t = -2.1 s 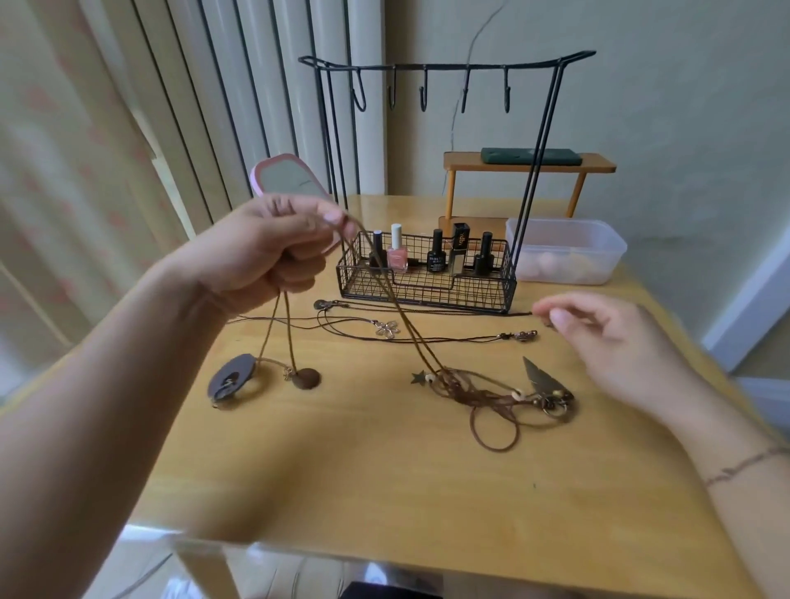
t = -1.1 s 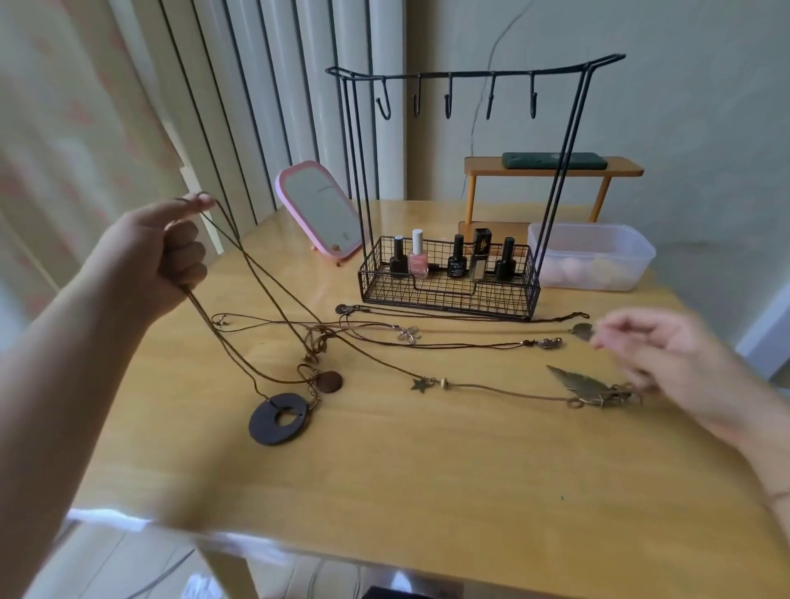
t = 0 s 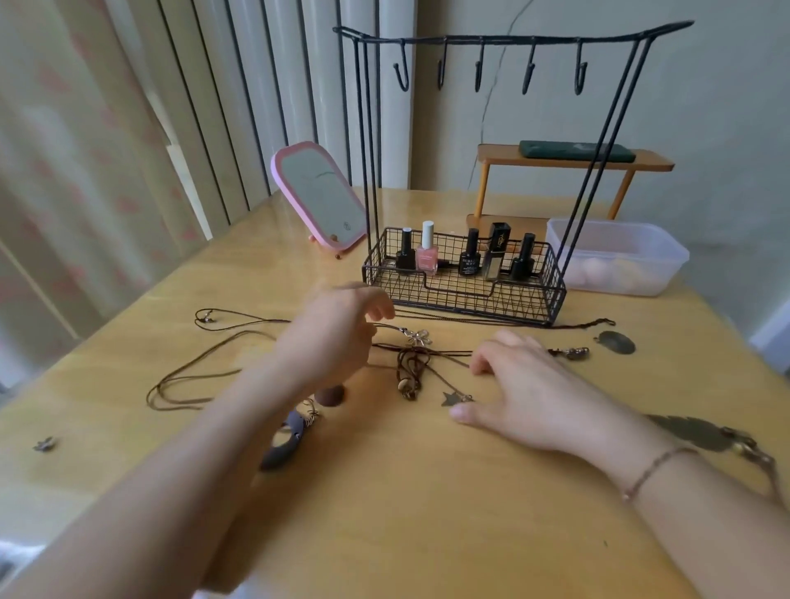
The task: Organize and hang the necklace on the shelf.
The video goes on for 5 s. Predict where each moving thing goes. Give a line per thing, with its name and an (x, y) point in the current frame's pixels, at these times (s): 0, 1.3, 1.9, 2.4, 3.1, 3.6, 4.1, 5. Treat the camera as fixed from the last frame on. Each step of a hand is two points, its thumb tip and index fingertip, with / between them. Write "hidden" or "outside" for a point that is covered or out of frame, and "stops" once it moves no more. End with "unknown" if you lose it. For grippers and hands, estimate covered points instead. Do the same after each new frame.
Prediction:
brown cord necklace with dark disc pendant: (283, 445) (284, 447) (285, 446) (283, 446) (286, 448) (288, 447) (241, 375) (256, 418)
brown cord necklace with leaf pendant and star charm: (694, 431) (495, 356) (454, 411) (469, 344) (445, 357) (452, 351) (443, 375) (502, 362)
left hand: (369, 325)/(394, 314) (390, 321)/(401, 344) (399, 325)/(416, 325) (381, 361)/(420, 315) (387, 359)/(425, 335) (427, 373)/(430, 355) (442, 374)/(437, 371) (472, 374)/(460, 374)
right hand: (440, 408)/(460, 369) (527, 317)/(514, 335) (466, 362)/(462, 411) (479, 333)/(489, 378) (453, 369)/(474, 406) (468, 348)/(458, 374) (444, 359)/(455, 394) (533, 322)/(539, 368)

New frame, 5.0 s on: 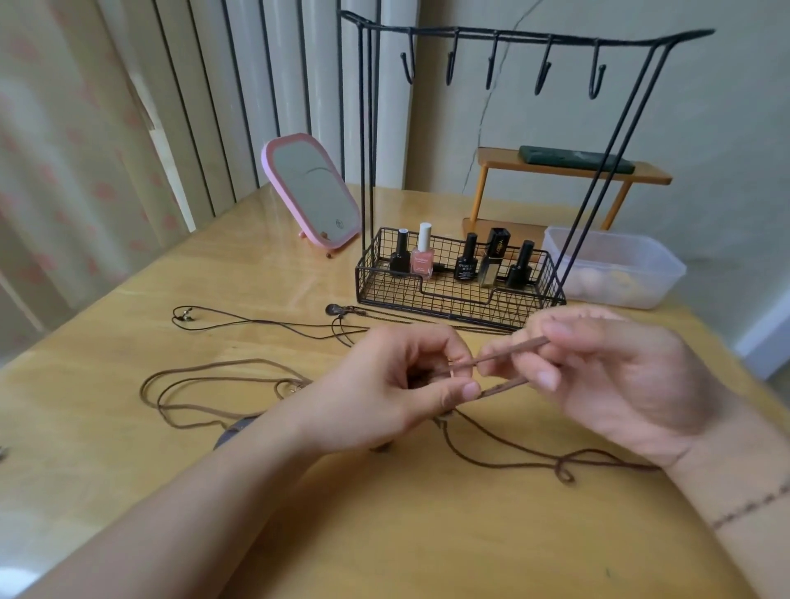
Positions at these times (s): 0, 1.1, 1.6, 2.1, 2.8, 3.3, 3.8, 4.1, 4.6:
brown cord necklace with dark disc pendant: (237, 431) (239, 445) (242, 447) hidden hidden (263, 456) (258, 457) (261, 457) (216, 387)
brown cord necklace with leaf pendant and star charm: (506, 377) (492, 383) (499, 417) hidden hidden (558, 465) (469, 439) (464, 408) (488, 423)
left hand: (473, 388)/(460, 388) (466, 389)/(479, 372) (483, 412)/(464, 385) unknown
right hand: (552, 339)/(547, 386) (474, 365)/(465, 347) (434, 355)/(423, 307) unknown

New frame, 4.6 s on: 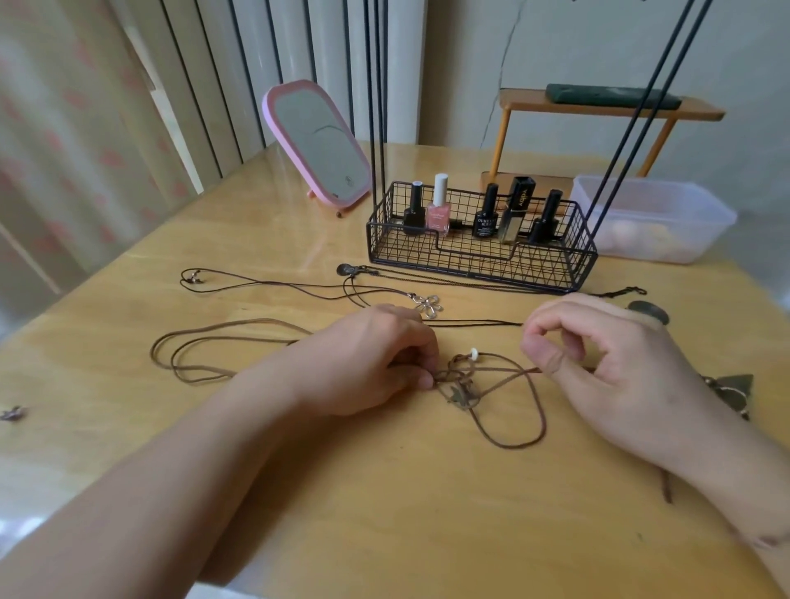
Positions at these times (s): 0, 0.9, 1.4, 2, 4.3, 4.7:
brown cord necklace with dark disc pendant: (222, 346) (260, 403) (253, 403) (249, 379) hidden hidden
brown cord necklace with leaf pendant and star charm: (512, 383) (551, 340) (659, 278) (648, 383) hidden outside
left hand: (432, 378)/(433, 372) (341, 291)/(364, 305) (242, 272)/(244, 295) (563, 333)/(535, 271) unknown
right hand: (528, 333)/(528, 349) (599, 312)/(599, 338) outside/(747, 262) (613, 282)/(589, 309) unknown

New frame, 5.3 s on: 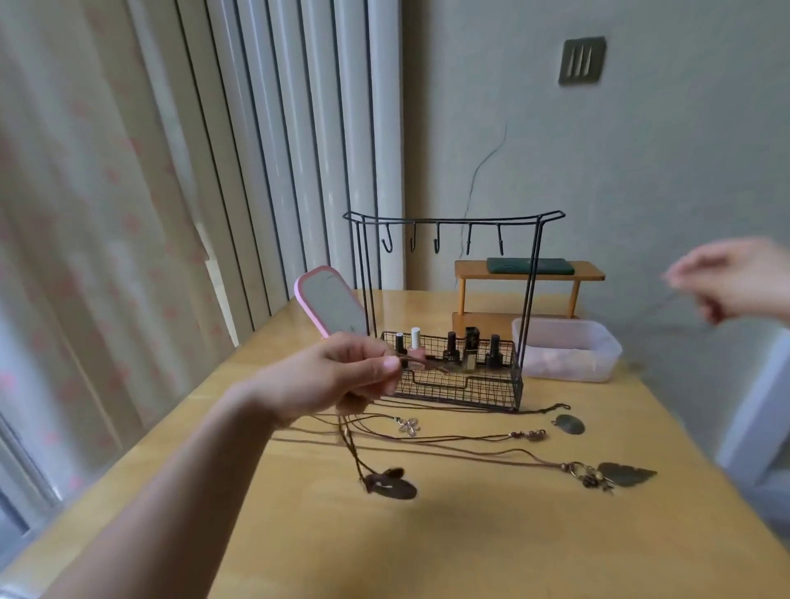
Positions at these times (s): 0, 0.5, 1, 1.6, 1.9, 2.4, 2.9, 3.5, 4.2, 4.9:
brown cord necklace with dark disc pendant: (390, 485) (367, 463) (332, 308) (389, 397) (355, 346) (378, 347) (388, 368) (388, 355) (384, 356) (387, 367)
left hand: (402, 363)/(388, 393) (380, 303)/(382, 327) (391, 228)/(382, 236) (396, 287)/(403, 306) (388, 256)/(395, 273) (389, 280)/(394, 297) (387, 313)/(391, 329) (386, 272)/(394, 286) (381, 264)/(391, 279) (394, 304)/(399, 323)
right hand: (671, 282)/(670, 285) (462, 324)/(453, 360) (448, 257)/(442, 281) (372, 335)/(375, 355) (376, 301)/(381, 323) (393, 334)/(388, 338) (392, 359)/(394, 372) (391, 252)/(388, 263) (392, 236)/(390, 261) (380, 312)/(388, 308)

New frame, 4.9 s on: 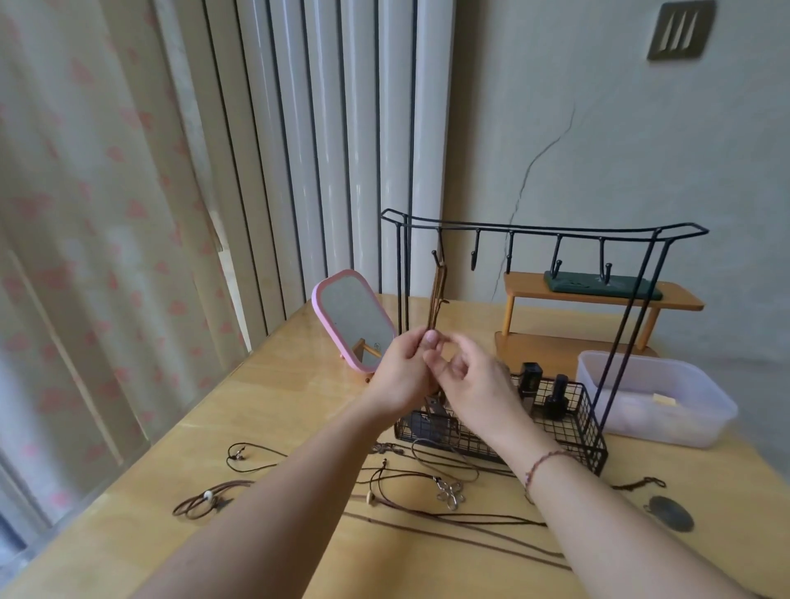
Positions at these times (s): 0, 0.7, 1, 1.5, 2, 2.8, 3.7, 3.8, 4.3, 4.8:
brown cord necklace with dark disc pendant: (428, 422) (430, 380) (429, 381) (434, 415) (431, 419) (429, 426) stops
brown cord necklace with leaf pendant and star charm: (488, 539) (488, 539) (488, 539) (488, 539) (488, 539) outside outside outside (570, 546) (497, 413)
left hand: (440, 333)/(445, 359) (422, 288)/(429, 313) (424, 283)/(432, 310) (438, 324)/(444, 352) (433, 376)/(434, 385) (533, 555)/(529, 509) (537, 372)/(523, 393) (511, 314)/(501, 329) (457, 263)/(457, 263) (460, 349)/(473, 375)
right hand: (424, 347)/(429, 336) (432, 332)/(430, 342) (432, 332)/(428, 345) (441, 396)/(429, 393) (456, 403)/(442, 400) (554, 565)/(568, 579) (623, 413)/(596, 438) (609, 371)/(582, 400) (524, 311)/(506, 337) (471, 397)/(462, 423)

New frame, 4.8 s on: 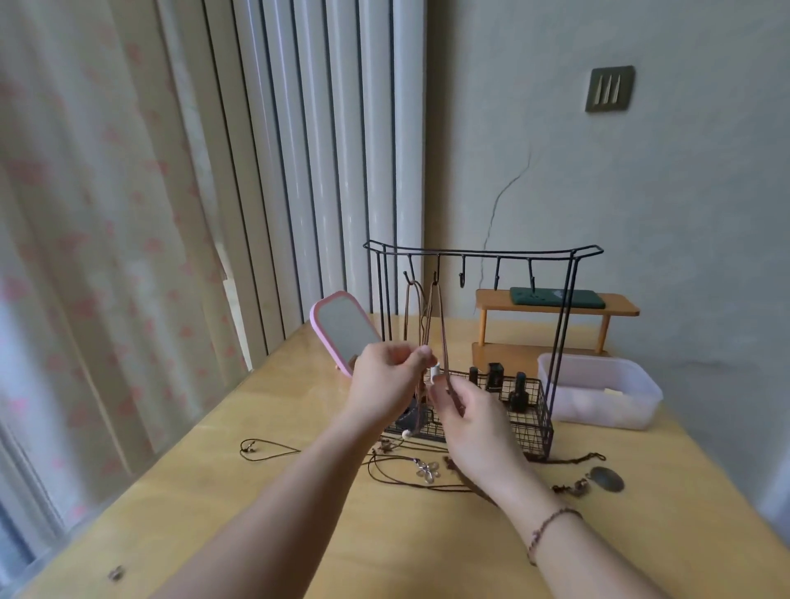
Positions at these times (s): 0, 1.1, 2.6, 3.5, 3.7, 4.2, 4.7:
brown cord necklace with leaf pendant and star charm: (438, 377) (450, 340) (442, 403) stops
black cord necklace with small metal pendant: (573, 488) (573, 488) (476, 483) (505, 329) (511, 306) (490, 324) (480, 342)
left hand: (425, 346)/(436, 365) (447, 290)/(464, 308) (463, 496)/(467, 473) (448, 280)/(413, 307) (471, 250)/(448, 256) (451, 258)/(456, 260) (458, 263)/(463, 266)
right hand: (433, 381)/(428, 402) (449, 347)/(448, 366) (488, 478)/(488, 491) (537, 345)/(529, 360) (535, 335)/(527, 329) (513, 365)/(503, 362) (491, 407)/(482, 413)

